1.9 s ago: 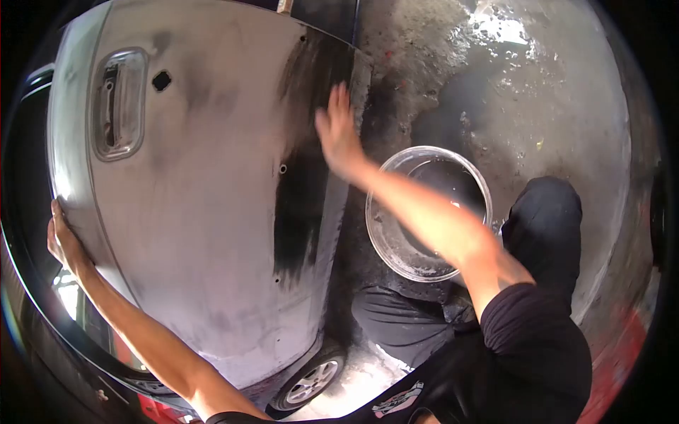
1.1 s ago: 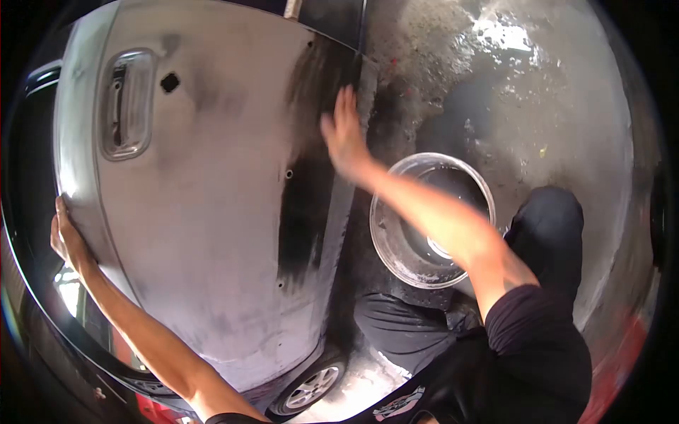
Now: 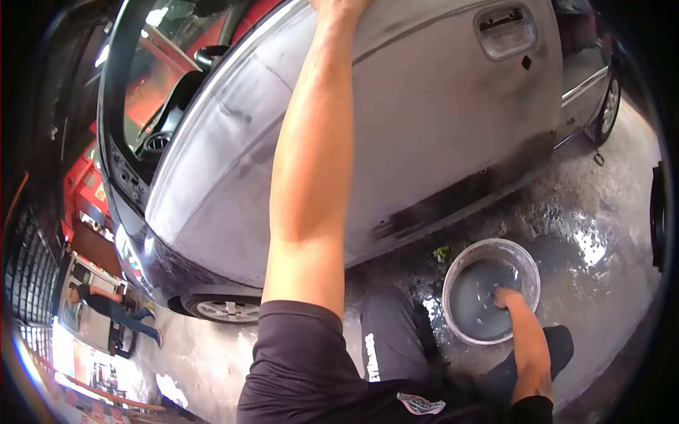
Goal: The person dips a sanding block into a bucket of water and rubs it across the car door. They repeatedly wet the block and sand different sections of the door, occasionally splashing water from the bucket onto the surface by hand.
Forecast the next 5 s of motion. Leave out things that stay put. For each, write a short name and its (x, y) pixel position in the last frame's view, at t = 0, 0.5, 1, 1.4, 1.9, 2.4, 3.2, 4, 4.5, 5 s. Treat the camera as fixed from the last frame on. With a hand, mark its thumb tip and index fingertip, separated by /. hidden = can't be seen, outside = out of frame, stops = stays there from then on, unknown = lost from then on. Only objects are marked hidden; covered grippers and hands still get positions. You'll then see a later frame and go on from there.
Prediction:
dark sanding block: (499, 300) (499, 304) (498, 297) (498, 297) (497, 298) (496, 291) (497, 288) (496, 291) (493, 285) (499, 285)
left hand: outside outside outside (472, 299)/(474, 291) (467, 302)/(469, 296) (518, 238)/(516, 247) (495, 206)/(502, 197) (546, 158)/(542, 172) (545, 94)/(553, 72) (501, 260)/(501, 259)

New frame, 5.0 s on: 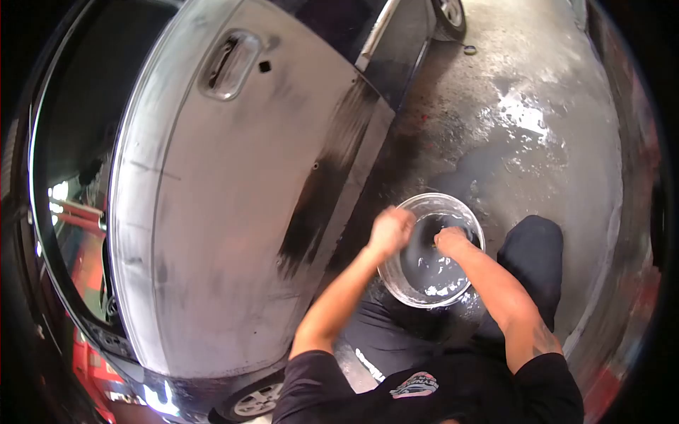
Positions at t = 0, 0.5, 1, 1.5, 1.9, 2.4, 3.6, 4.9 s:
left hand: (410, 222)/(409, 221) (404, 223)/(400, 234) (276, 246)/(281, 227) (312, 322)/(316, 306) (431, 260)/(429, 260) (309, 221)/(305, 227) (333, 235)/(340, 214) (301, 364)/(288, 353)

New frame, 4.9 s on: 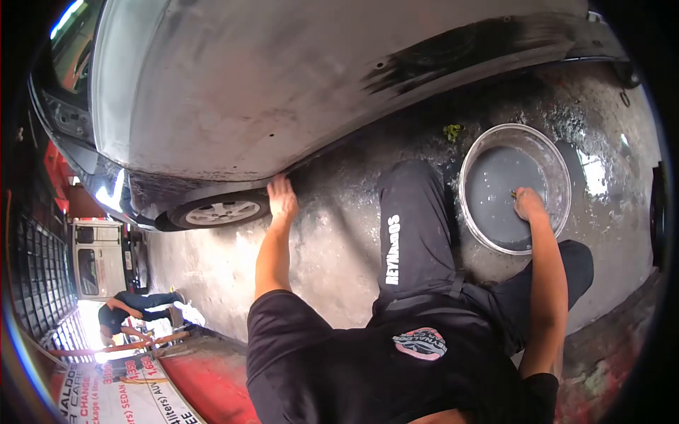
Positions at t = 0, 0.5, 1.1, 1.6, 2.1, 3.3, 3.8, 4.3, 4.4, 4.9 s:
left hand: (292, 196)/(285, 176) (371, 123)/(346, 116) (341, 132)/(337, 125) (506, 193)/(505, 187) (536, 140)/(527, 143) unknown

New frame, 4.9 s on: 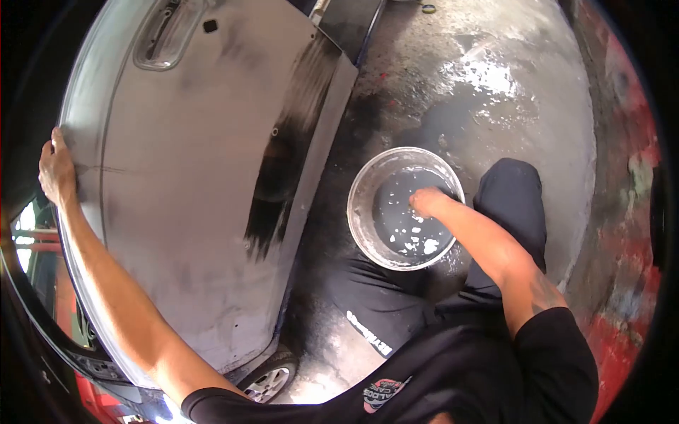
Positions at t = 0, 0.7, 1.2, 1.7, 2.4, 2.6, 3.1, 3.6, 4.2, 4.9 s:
dark sanding block: (413, 201) (405, 195) (393, 78) (321, 127) (317, 123) (351, 47) (345, 50) (322, 132) (357, 78) (333, 152)
right hand: (422, 210)/(419, 208) (415, 200)/(406, 195) (390, 83)/(393, 68) (302, 135)/(320, 102) (302, 124)/(326, 88) (323, 76)/(344, 44) (314, 77)/(337, 50) (306, 127)/(329, 95) (333, 92)/(358, 70) (317, 157)/(335, 132)

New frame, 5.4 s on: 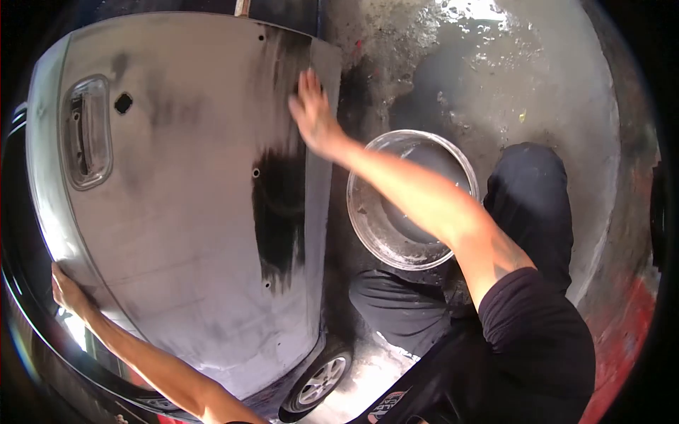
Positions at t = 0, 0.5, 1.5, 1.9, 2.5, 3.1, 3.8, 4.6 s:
dark sanding block: (308, 91) (307, 96) (273, 115) (269, 60) (259, 51) (243, 55) (275, 103) (275, 118)
right hand: (289, 120)/(303, 88) (288, 128)/(302, 96) (265, 136)/(263, 94) (256, 96)/(259, 59) (243, 72)/(256, 38) (223, 80)/(235, 41) (260, 125)/(268, 85) (262, 128)/(274, 91)

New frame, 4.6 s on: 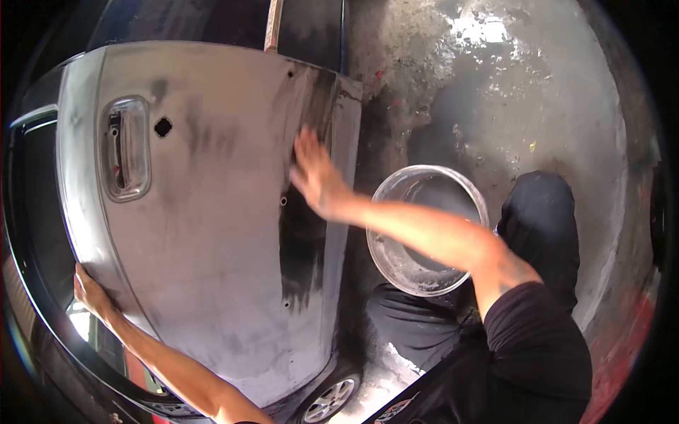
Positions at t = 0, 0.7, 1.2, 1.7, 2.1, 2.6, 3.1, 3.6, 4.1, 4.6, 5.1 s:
dark sanding block: (304, 152) (310, 155) (313, 103) (326, 82) (331, 85) (326, 140) (320, 136) (318, 77) (289, 109) (273, 80) (329, 89)
right hand: (292, 161)/(304, 125) (295, 156)/(306, 124) (298, 125)/(308, 94) (309, 90)/(324, 69) (317, 96)/(329, 75) (314, 139)/(323, 113) (309, 153)/(319, 121) (298, 98)/(313, 70) (275, 134)/(286, 97) (261, 103)/(270, 68) (310, 90)/(318, 73)

